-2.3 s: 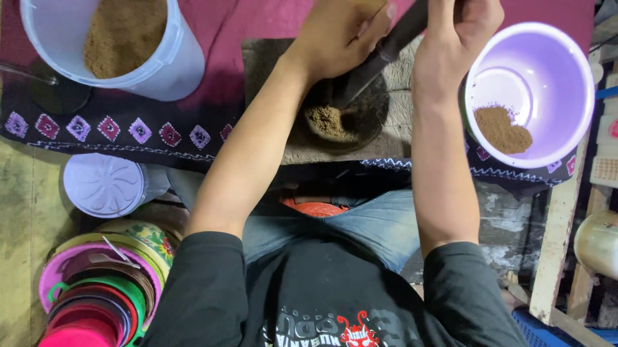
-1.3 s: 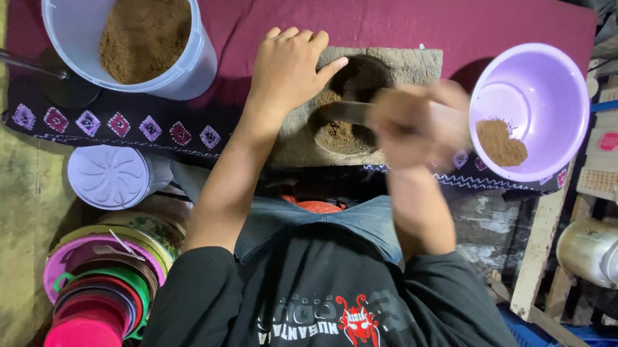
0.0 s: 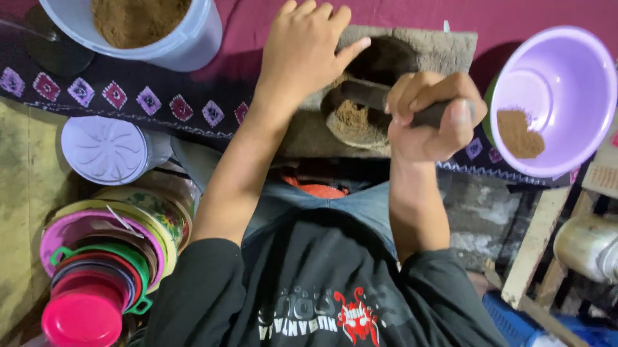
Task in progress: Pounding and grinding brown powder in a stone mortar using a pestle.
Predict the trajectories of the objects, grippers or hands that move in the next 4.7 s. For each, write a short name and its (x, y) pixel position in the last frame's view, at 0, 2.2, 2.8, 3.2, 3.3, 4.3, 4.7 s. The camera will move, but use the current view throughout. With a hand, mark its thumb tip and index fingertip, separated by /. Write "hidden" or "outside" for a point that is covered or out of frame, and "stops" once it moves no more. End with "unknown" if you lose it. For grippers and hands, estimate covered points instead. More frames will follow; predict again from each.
dark cylindrical pestle: (401, 102) (385, 141) (400, 138) (391, 133) (395, 131) (406, 111) (397, 127)
right hand: (453, 100)/(415, 106) (420, 160)/(389, 154) (441, 146)/(423, 151) (419, 141)/(404, 152) (444, 153)/(410, 146) (461, 100)/(426, 114) (455, 124)/(417, 133)

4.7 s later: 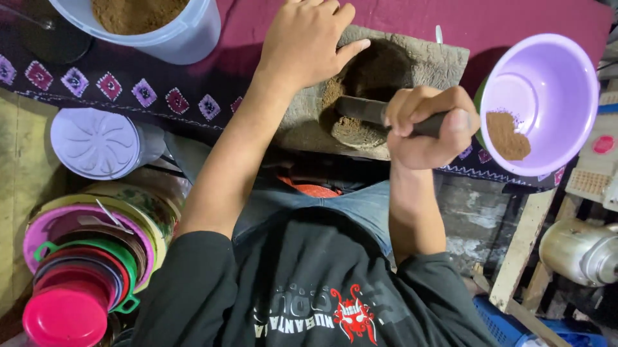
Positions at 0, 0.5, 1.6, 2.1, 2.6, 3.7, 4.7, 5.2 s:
dark cylindrical pestle: (398, 116) (401, 117) (406, 93) (408, 84) (400, 125) (390, 124) (377, 96) (396, 110)
right hand: (453, 111)/(416, 122) (439, 119)/(409, 126) (446, 79)/(447, 109) (447, 54)/(449, 92) (431, 100)/(438, 131) (415, 108)/(422, 137) (422, 113)/(427, 120) (421, 95)/(427, 121)

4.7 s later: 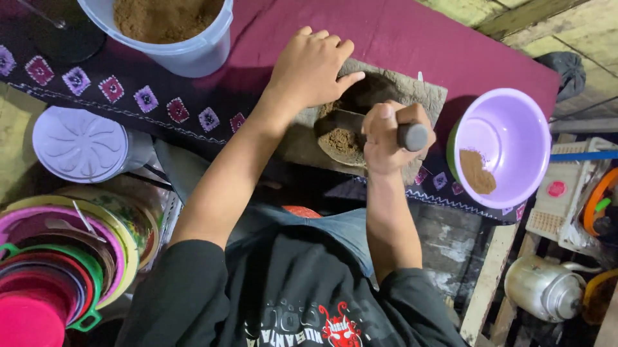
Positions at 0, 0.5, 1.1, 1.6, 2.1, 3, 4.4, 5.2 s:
dark cylindrical pestle: (375, 126) (390, 140) (398, 156) (410, 151) (408, 146) (395, 125) (412, 142) (437, 145)
right hand: (412, 144)/(416, 150) (413, 128)/(416, 151) (430, 153)/(430, 176) (456, 151)/(446, 172) (452, 139)/(442, 166) (416, 99)/(417, 125) (454, 139)/(444, 143) (441, 137)/(439, 173)

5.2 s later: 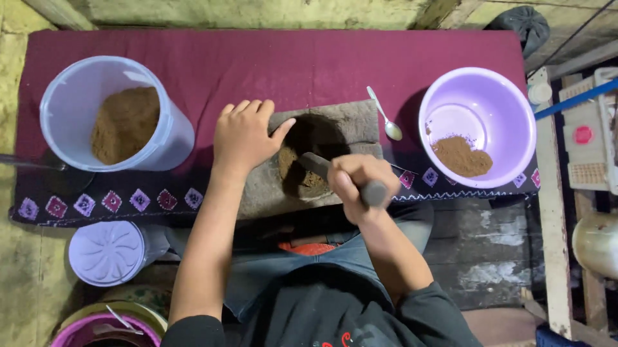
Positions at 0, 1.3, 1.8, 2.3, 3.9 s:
dark cylindrical pestle: (338, 174) (336, 163) (321, 172) (309, 173) (317, 176)
right hand: (332, 170)/(356, 197) (322, 155)/(341, 179) (319, 163)/(338, 185) (309, 161)/(330, 185) (354, 172)/(355, 188)

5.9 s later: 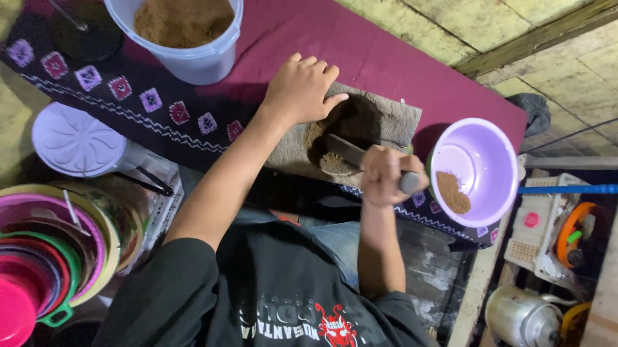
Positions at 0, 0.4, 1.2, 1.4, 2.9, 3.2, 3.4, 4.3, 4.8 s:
dark cylindrical pestle: (368, 161) (366, 159) (403, 150) (370, 127) (351, 148) (389, 170) (359, 149) (375, 139) (371, 122)
left hand: (345, 95)/(325, 74) (346, 95)/(326, 75) (347, 99)/(326, 80) (345, 98)/(325, 79) (347, 93)/(328, 73) (349, 91)/(329, 69) (346, 94)/(326, 71) (346, 92)/(326, 70) (353, 91)/(336, 67)
right hand: (393, 162)/(394, 184) (384, 157)/(388, 178) (449, 146)/(448, 166) (386, 106)/(393, 134) (366, 154)/(370, 167) (423, 195)/(411, 206) (383, 141)/(382, 163) (406, 146)/(409, 162) (400, 100)/(400, 121)

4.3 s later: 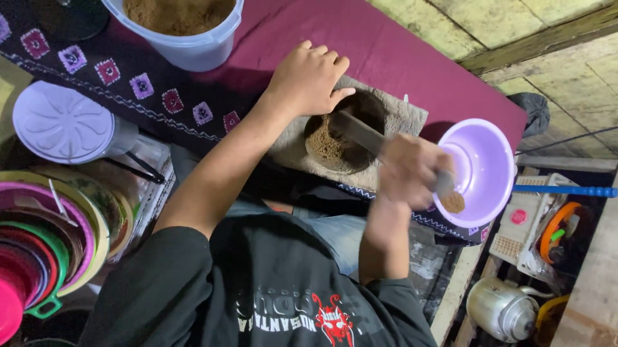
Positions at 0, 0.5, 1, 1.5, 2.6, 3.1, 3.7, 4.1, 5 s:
dark cylindrical pestle: (389, 149) (385, 129) (391, 85) (372, 68) (370, 73) (418, 81) (407, 112) (407, 112) (396, 118)
left hand: (357, 91)/(338, 66) (366, 91)/(348, 63) (399, 101)/(389, 92) (386, 73)/(380, 68) (412, 57)/(395, 60) (477, 50)/(448, 76) (465, 83)/(435, 103) (460, 87)/(435, 110) (426, 102)/(401, 124)
right hand: (422, 161)/(423, 176) (418, 109)/(416, 130) (415, 112)/(452, 86) (393, 129)/(446, 105) (396, 130)/(441, 107) (405, 122)/(442, 105) stops

